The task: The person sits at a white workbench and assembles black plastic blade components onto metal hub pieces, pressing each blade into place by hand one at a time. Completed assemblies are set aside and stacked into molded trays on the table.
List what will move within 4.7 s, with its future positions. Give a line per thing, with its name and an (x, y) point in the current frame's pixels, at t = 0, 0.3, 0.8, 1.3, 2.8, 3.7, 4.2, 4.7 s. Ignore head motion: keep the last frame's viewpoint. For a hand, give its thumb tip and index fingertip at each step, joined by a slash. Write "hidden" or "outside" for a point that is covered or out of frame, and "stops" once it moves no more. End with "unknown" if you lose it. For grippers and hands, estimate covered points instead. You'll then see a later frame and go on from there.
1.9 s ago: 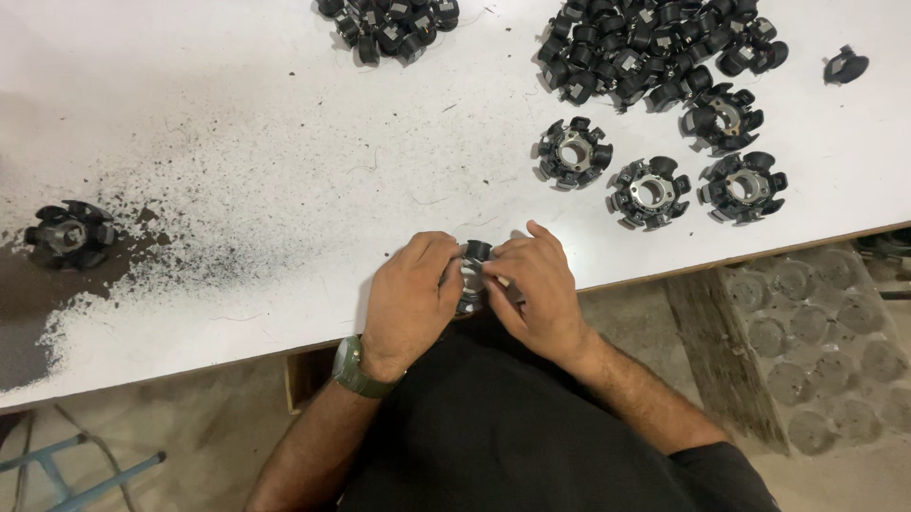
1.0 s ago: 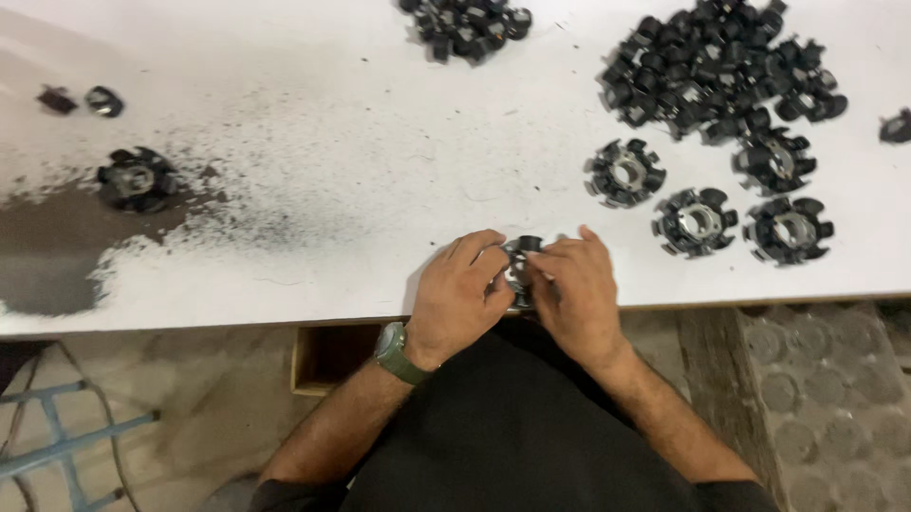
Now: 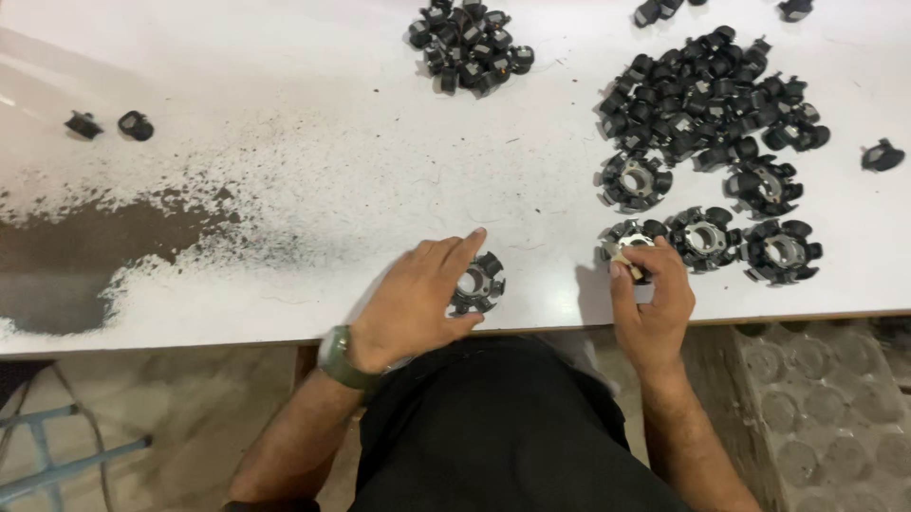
metal hub with black blades: (471, 282) (508, 285) (505, 287) (509, 287) (509, 288) (513, 297) stops
small blade with taped handle: (623, 262) (606, 281) (568, 288) (541, 301) (551, 297) (534, 302) (531, 303) (522, 264)
left hand: (475, 321)/(479, 226) (517, 325)/(496, 237) (481, 258)/(470, 254) (506, 292)/(499, 283) (502, 281)/(494, 259) (504, 282)/(503, 271) (501, 295)/(503, 281) (502, 283)/(488, 258)
right hand: (615, 264)/(627, 254) (601, 288)/(615, 279) (566, 294)/(575, 284) (533, 304)/(541, 287) (539, 293)/(544, 279) (528, 306)/(532, 288) (521, 303)/(530, 290) (529, 284)/(534, 269)

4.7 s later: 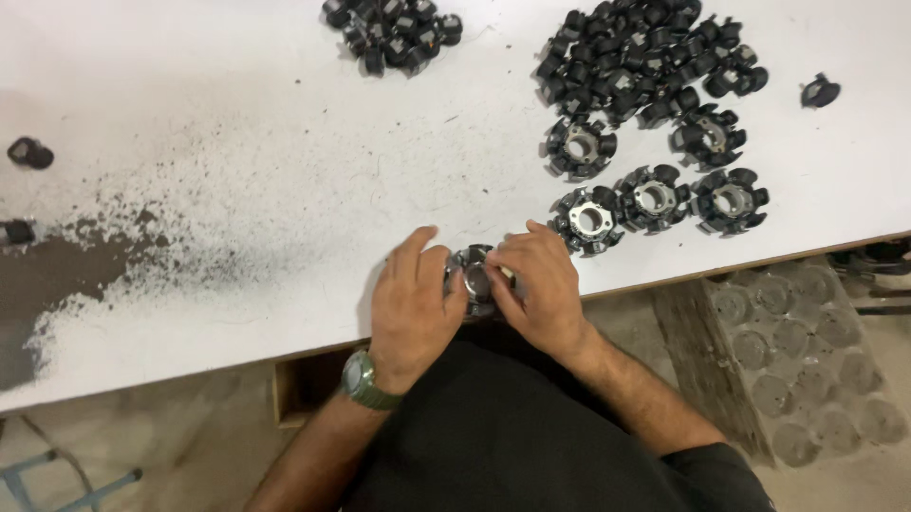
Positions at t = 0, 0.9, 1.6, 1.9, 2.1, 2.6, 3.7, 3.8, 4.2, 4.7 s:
metal hub with black blades: (587, 219) (584, 147) (667, 200) (693, 231) (782, 207) outside stops
metal hub with black blades: (475, 280) (759, 184) (739, 107) (777, 175) (909, 196) outside stops
metal hub with black blades: (579, 145) (585, 160) (668, 209) (691, 240) (778, 218) outside stops
metal hub with black blades: (652, 198) (652, 198) (661, 219) (683, 250) (770, 227) outside stops
metal hub with black blades: (730, 201) (730, 201) (724, 116) (761, 180) (888, 198) outside stops
metal hub with black blades: (707, 137) (707, 137) (698, 128) (738, 187) (863, 202) outside stops
small blade with taped handle: (478, 248) (450, 177) (450, 177) (450, 177) (450, 177) (450, 177) (459, 173) (463, 173) (469, 161) (478, 158)
left hand: (459, 270)/(441, 247) (602, 185)/(593, 103) (646, 242)/(684, 157) (652, 277)/(708, 202) (748, 249)/(822, 170) (581, 264)/(599, 210) (378, 196)/(363, 155) (391, 180)/(373, 137) (404, 193)/(391, 151) (408, 196)/(394, 152)
right hand: (487, 267)/(488, 252) (700, 217)/(741, 201) (694, 136)/(737, 115) (729, 194)/(773, 177) (851, 194)/outside outside (474, 182)/(470, 171) (477, 183)/(475, 170) (479, 174)/(486, 162) (482, 170)/(489, 160)

